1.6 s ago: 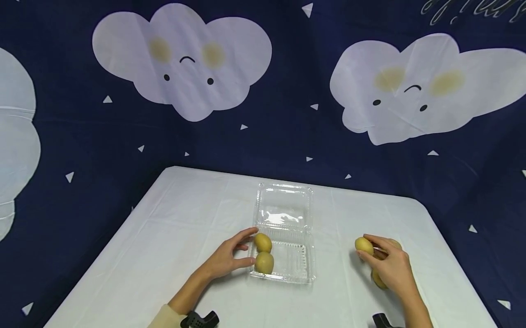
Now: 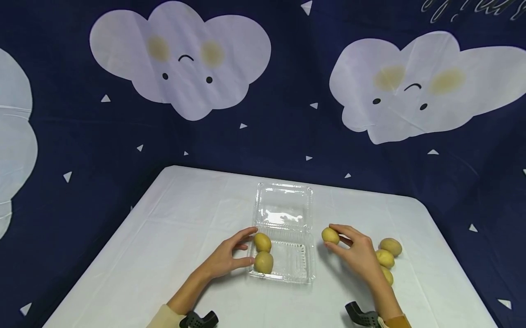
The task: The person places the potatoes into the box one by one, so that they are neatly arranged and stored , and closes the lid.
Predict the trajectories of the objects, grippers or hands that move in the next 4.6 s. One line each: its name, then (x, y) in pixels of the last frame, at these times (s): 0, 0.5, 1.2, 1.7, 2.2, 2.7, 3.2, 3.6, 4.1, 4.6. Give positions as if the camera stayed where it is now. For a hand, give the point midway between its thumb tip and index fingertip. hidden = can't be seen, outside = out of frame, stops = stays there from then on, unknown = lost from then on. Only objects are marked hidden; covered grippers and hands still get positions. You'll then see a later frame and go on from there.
small yellow potato: (330, 237) (318, 234) (303, 238) (292, 243) (283, 247) stops
right hand: (328, 235) (316, 233) (300, 238) (289, 243) (280, 247) (276, 247) (275, 249) (278, 250) (278, 249) (284, 244)

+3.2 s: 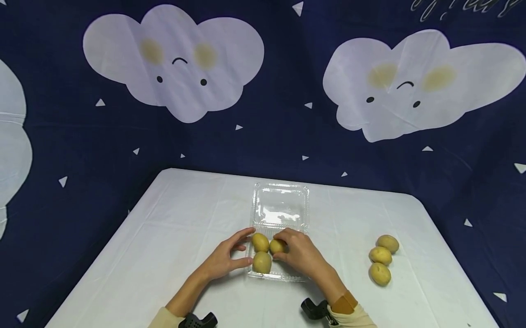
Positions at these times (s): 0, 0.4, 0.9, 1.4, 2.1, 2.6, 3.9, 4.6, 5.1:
right hand: (273, 249) (276, 249) (275, 249) (281, 243) (302, 236) (312, 236) (346, 249) (365, 256) (371, 262)

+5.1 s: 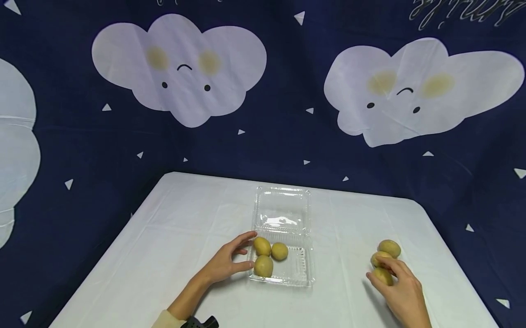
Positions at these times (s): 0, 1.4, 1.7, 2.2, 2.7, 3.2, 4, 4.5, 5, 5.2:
round yellow potato: (381, 277) (378, 278) (373, 277) (365, 268) (350, 261) (333, 249) (301, 243) (291, 250) (287, 254) (287, 256)
right hand: (373, 266) (376, 276) (372, 275) (364, 267) (348, 260) (332, 248) (300, 243) (289, 250) (286, 254) (285, 256)

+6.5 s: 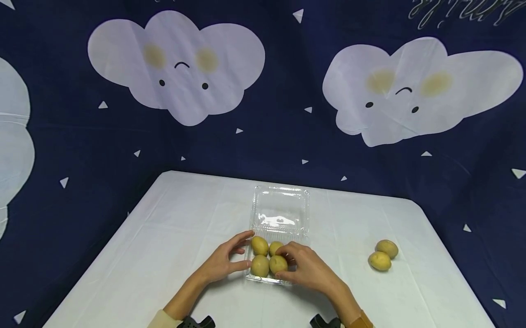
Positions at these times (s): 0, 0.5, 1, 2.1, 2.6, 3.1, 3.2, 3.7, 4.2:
right hand: (276, 268) (276, 267) (278, 264) (310, 245) (323, 247) (337, 249) (340, 250) (358, 253) (373, 256)

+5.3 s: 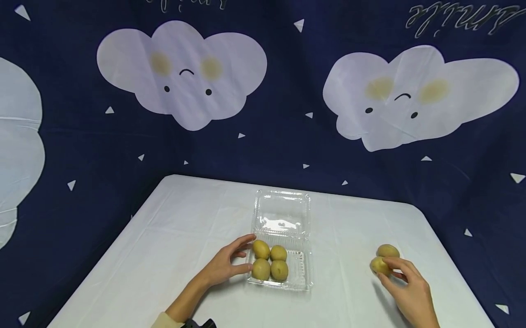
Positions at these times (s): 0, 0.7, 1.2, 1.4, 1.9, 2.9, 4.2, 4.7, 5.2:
oval yellow potato: (381, 266) (381, 266) (381, 265) (381, 265) (381, 265) (377, 265) (361, 252) (352, 250) (342, 248)
right hand: (383, 268) (388, 265) (385, 265) (385, 265) (385, 265) (381, 264) (364, 252) (355, 250) (345, 248)

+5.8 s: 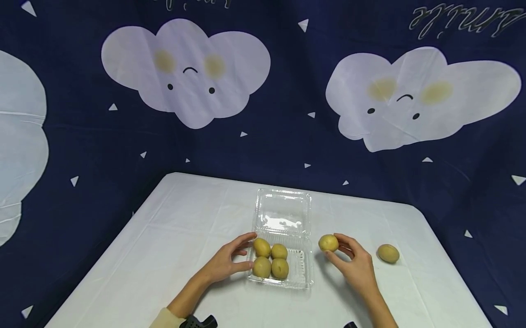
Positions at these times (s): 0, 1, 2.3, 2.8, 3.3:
oval yellow potato: (329, 243) (304, 242) (296, 250) stops
right hand: (331, 244) (306, 242) (296, 251) (298, 254) (298, 256)

